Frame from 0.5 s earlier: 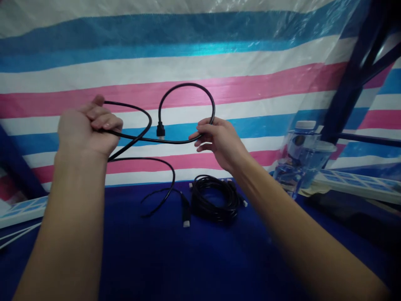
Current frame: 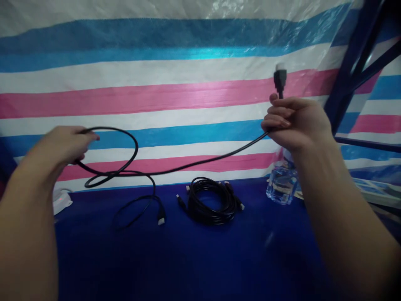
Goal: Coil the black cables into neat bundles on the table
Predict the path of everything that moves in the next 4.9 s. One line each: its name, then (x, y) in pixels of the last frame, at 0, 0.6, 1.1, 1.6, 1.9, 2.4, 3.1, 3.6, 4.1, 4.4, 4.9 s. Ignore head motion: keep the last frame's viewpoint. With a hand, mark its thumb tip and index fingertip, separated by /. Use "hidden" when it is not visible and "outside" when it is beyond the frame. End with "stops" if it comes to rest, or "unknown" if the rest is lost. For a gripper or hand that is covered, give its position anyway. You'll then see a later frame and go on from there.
black HDMI cable: (157, 172) (181, 173) (188, 167) (181, 126) (182, 128) (189, 164) (193, 152) (210, 158) (208, 149) (217, 137) (211, 193)
left hand: (103, 136)/(104, 140) (205, 157)/(196, 168) (159, 88)/(162, 105) (181, 107)/(190, 121) (191, 106)/(200, 122) (204, 175)/(194, 190) (194, 135)/(190, 152) (190, 177)/(181, 178) (149, 130)/(146, 136) (136, 146)/(134, 150) unknown
right hand: (277, 103)/(285, 97) (205, 142)/(193, 119) (200, 124)/(208, 112) (192, 105)/(191, 111) (189, 121)/(199, 111) (199, 121)/(200, 114) (208, 115)/(216, 102) (215, 110)/(213, 111) (250, 106)/(250, 107) (322, 69)/(329, 62) (202, 132)/(200, 143)

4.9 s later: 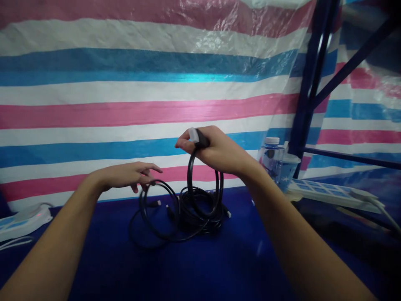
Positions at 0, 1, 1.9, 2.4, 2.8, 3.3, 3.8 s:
black HDMI cable: (191, 196) (208, 154) (173, 172) (195, 146) (198, 153) (216, 154) (203, 142)
right hand: (183, 144)/(182, 153) (229, 123)/(220, 120) (185, 154)/(183, 159) (205, 121)/(205, 121) (204, 130)/(198, 124) (228, 116)/(233, 112) (208, 118)/(215, 114)

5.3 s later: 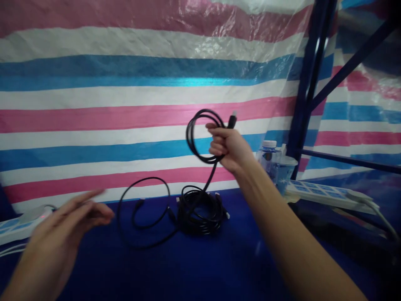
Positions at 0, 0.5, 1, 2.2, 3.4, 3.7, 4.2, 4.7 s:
black HDMI cable: (204, 155) (177, 168) (175, 173) (170, 174) (170, 172) (170, 169) (190, 155) (176, 180)
right hand: (211, 131)/(211, 125) (184, 150)/(184, 138) (183, 159)/(183, 162) (182, 164)/(179, 145) (178, 159)/(176, 157) (174, 157)/(176, 156) (192, 144)/(189, 142) (173, 163)/(182, 167)

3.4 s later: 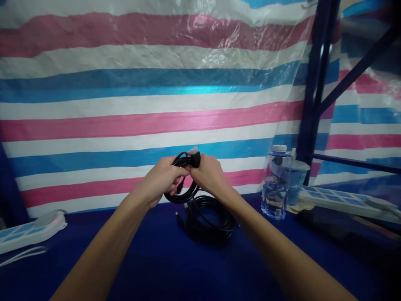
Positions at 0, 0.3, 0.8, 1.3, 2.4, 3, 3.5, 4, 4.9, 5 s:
black HDMI cable: (182, 176) (182, 173) (202, 159) (191, 184) (172, 162) (188, 163) (185, 164) (184, 167) (201, 169) (200, 172)
left hand: (193, 169)/(189, 169) (187, 167)/(189, 166) (169, 141)/(181, 148) (204, 179)/(204, 187) (180, 163)/(178, 169) (186, 151)/(186, 154) (185, 153)/(184, 169) (183, 155)/(181, 159) (193, 159)/(185, 164) (199, 161)/(192, 167)
right hand: (189, 164)/(187, 162) (186, 161)/(188, 160) (203, 149)/(201, 147) (186, 167)/(195, 172) (166, 169)/(177, 181) (191, 157)/(202, 162) (189, 160)/(193, 160) (188, 161)/(192, 163) (180, 155)/(183, 164) unknown

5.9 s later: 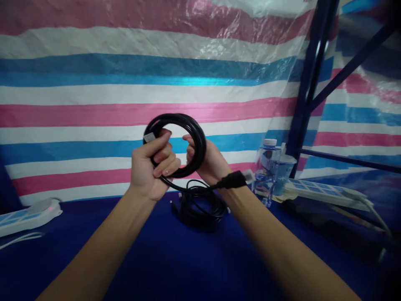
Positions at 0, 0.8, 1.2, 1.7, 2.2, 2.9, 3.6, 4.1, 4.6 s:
black HDMI cable: (176, 149) (181, 155) (178, 156) (175, 151) (136, 197) (122, 206) stops
black HDMI cable: (202, 207) (202, 207) (202, 207) (202, 207) (202, 207) (202, 207) (199, 208) (203, 207) (202, 178)
thin black cable: hidden hidden hidden hidden hidden hidden (198, 212) (204, 208) (204, 184)
left hand: (169, 137)/(168, 140) (180, 137)/(178, 142) (174, 144)/(168, 146) (182, 143)/(177, 143) (139, 194)/(136, 191) (125, 197)/(127, 187) (179, 213)/(200, 199) (202, 211)/(193, 210) (203, 158)/(203, 163)
right hand: (188, 141)/(187, 141) (176, 156)/(168, 149) (195, 168)/(182, 161) (184, 143)/(190, 140) (141, 201)/(147, 191) (132, 191)/(140, 197) (209, 227)/(205, 217) (224, 195)/(225, 181) (236, 184)/(236, 176)

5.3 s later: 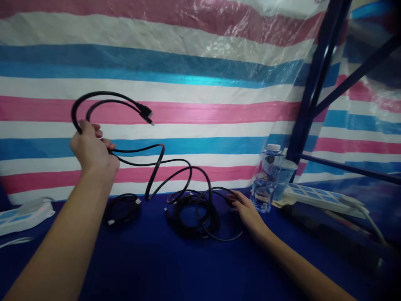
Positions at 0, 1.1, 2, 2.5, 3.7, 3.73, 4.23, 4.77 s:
black HDMI cable: (147, 159) (163, 182) (179, 187) (186, 178) (192, 167) (191, 169) (184, 184) (194, 168)
thin black cable: (182, 171) (228, 160) (195, 220) stops
left hand: (83, 121)/(99, 129) (188, 196)/(201, 182) (174, 140)/(168, 155) (184, 146)/(181, 151) (184, 148)/(186, 158) (183, 146)/(187, 157) (202, 159)/(193, 174) (179, 153)/(177, 165)
right hand: (233, 201)/(225, 191) (249, 146)/(230, 159) (180, 192)/(180, 168) (219, 128)/(217, 144) (215, 144)/(216, 146) (211, 149)/(211, 148) (195, 164)/(197, 167) (208, 151)/(209, 146)

